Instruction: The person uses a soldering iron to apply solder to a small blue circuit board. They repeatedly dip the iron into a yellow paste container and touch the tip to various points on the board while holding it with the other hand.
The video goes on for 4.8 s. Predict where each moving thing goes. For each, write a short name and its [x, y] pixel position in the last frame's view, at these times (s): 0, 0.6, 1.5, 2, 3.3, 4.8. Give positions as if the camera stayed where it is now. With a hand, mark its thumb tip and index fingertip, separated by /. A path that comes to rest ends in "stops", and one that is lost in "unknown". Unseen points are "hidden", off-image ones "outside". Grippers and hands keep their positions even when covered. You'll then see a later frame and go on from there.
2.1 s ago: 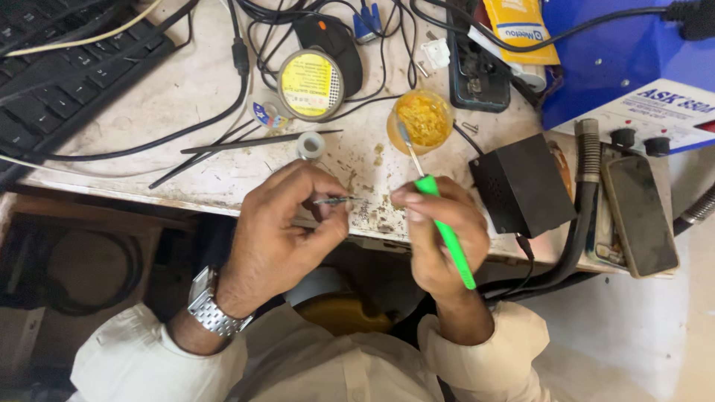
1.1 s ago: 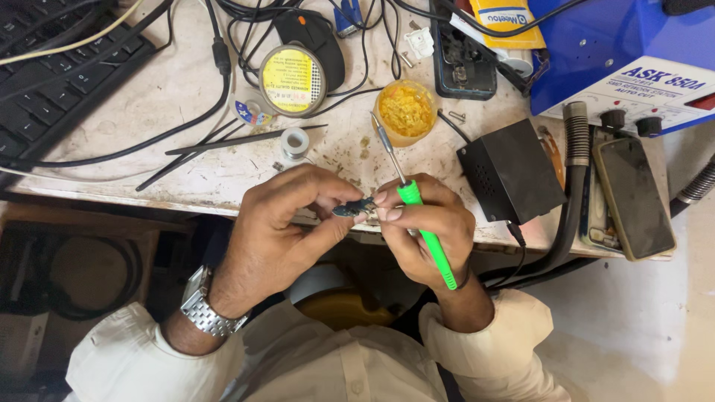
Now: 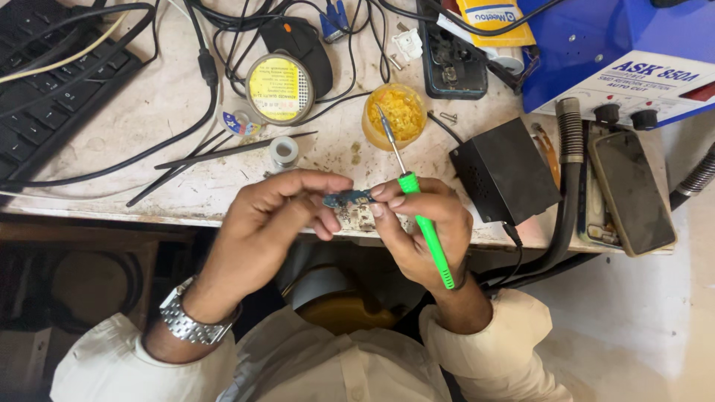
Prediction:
green-handled soldering iron: [414, 198] [400, 212] [412, 201] [406, 223] [428, 203] [410, 214]
small blue circuit board: [349, 198] [349, 196] [347, 208] [346, 221] [341, 222] [338, 218]
left hand: [315, 201]/[343, 187] [324, 182]/[343, 184] [326, 230]/[338, 214] [314, 251]/[338, 229] [323, 256]/[340, 228] [326, 249]/[340, 226]
right hand: [376, 204]/[401, 201] [369, 210]/[383, 214] [375, 206]/[398, 192] [369, 226]/[388, 217] [454, 224]/[419, 194] [381, 212]/[385, 197]

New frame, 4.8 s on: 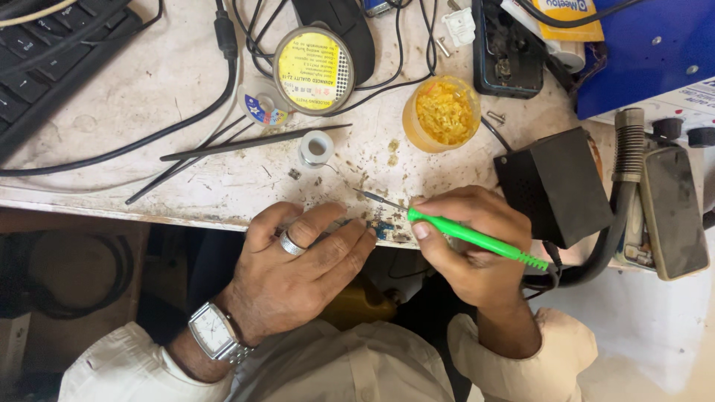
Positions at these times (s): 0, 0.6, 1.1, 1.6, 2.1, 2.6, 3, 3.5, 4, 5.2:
green-handled soldering iron: [451, 229] [488, 245] [486, 246] [488, 243] [486, 244] [485, 244] [490, 242] [489, 244] [487, 243] [471, 214]
right hand: [416, 223]/[423, 207] [456, 238]/[460, 229] [454, 239]/[456, 228] [459, 237]/[460, 228] [456, 237]/[458, 228] [454, 236]/[458, 228] [462, 235]/[464, 226] [458, 239]/[459, 232] [457, 236]/[459, 229] [438, 207]/[441, 194]

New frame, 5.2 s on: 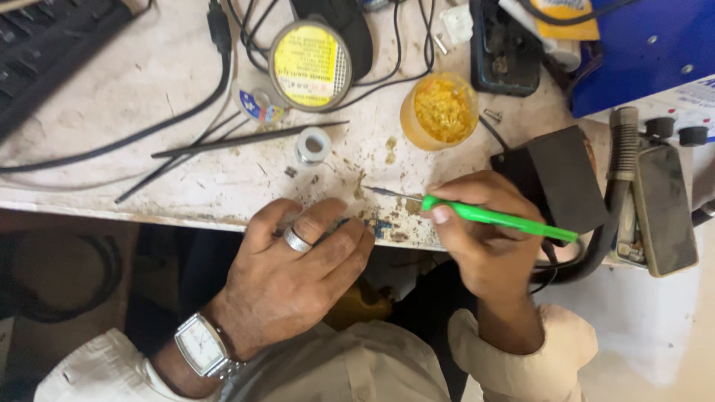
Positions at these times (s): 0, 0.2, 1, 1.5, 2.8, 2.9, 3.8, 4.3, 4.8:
green-handled soldering iron: [469, 212] [450, 206] [456, 206] [496, 239] [489, 237] [490, 237] [487, 239] stops
right hand: [436, 206]/[439, 192] [419, 204]/[421, 187] [424, 202]/[427, 189] [469, 237]/[469, 226] [461, 234]/[461, 226] [462, 233]/[463, 225] [458, 235]/[459, 229] stops

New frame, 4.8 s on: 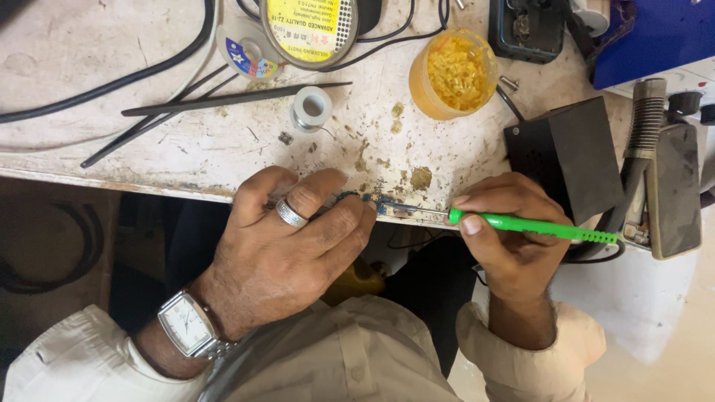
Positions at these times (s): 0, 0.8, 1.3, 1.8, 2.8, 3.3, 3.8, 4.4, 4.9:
green-handled soldering iron: [496, 221] [497, 221] [497, 218] [497, 219] [496, 201] [498, 202] [497, 204] [491, 229] [488, 235]
right hand: [461, 215]/[466, 209] [462, 214]/[465, 210] [463, 212]/[466, 207] [464, 213]/[466, 206] [468, 193]/[467, 196] [470, 194]/[468, 194] [467, 197]/[465, 202] [456, 222]/[462, 213] [453, 231]/[462, 215]

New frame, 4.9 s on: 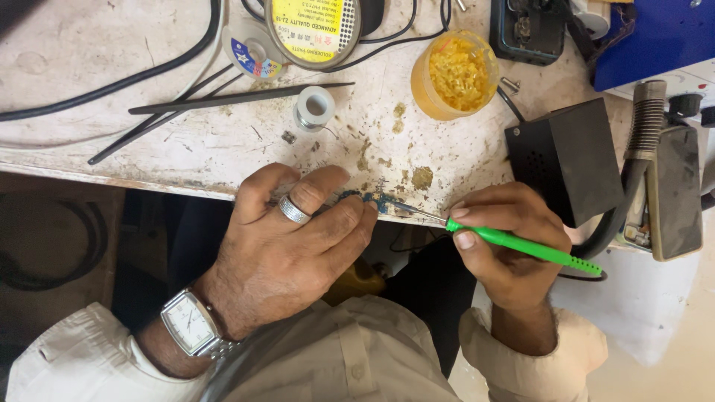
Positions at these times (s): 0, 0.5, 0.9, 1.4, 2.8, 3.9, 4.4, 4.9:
green-handled soldering iron: [489, 236] [489, 237] [491, 236] [491, 232] [493, 225] [496, 214] [498, 220] [494, 222]
right hand: [455, 231]/[463, 216] [455, 233]/[462, 217] [456, 233]/[463, 217] [456, 229]/[463, 213] [459, 221]/[465, 212] [467, 208]/[469, 206] [466, 212]/[468, 208] [461, 216]/[467, 208]

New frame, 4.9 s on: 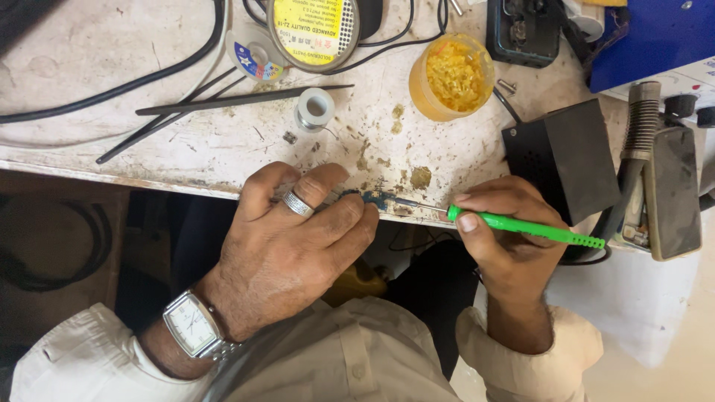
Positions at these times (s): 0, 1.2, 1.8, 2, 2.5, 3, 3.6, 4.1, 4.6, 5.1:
green-handled soldering iron: [492, 221] [519, 215] [505, 189] [502, 188] [499, 194] [497, 188] [497, 189] [490, 189] [493, 191] [479, 181]
small blue circuit board: [368, 198] [383, 160] [413, 200] [413, 201] [418, 197] [418, 194] [402, 203] [396, 201] [404, 194] [394, 178]
left hand: [357, 236]/[368, 214] [366, 165]/[355, 155] [397, 201]/[389, 191] [398, 206]/[390, 192] [398, 206]/[392, 196] [397, 210]/[393, 194] [396, 219]/[397, 198] [388, 218]/[389, 195] [384, 219]/[409, 210] [374, 192]/[376, 148]
right hand: [459, 215]/[465, 207] [503, 212]/[511, 190] [430, 204]/[482, 185] [430, 203]/[479, 188] [415, 206]/[473, 187] [415, 202]/[473, 182] [417, 209]/[476, 187] [415, 208]/[467, 191] [432, 206]/[473, 184] [417, 188]/[455, 188]

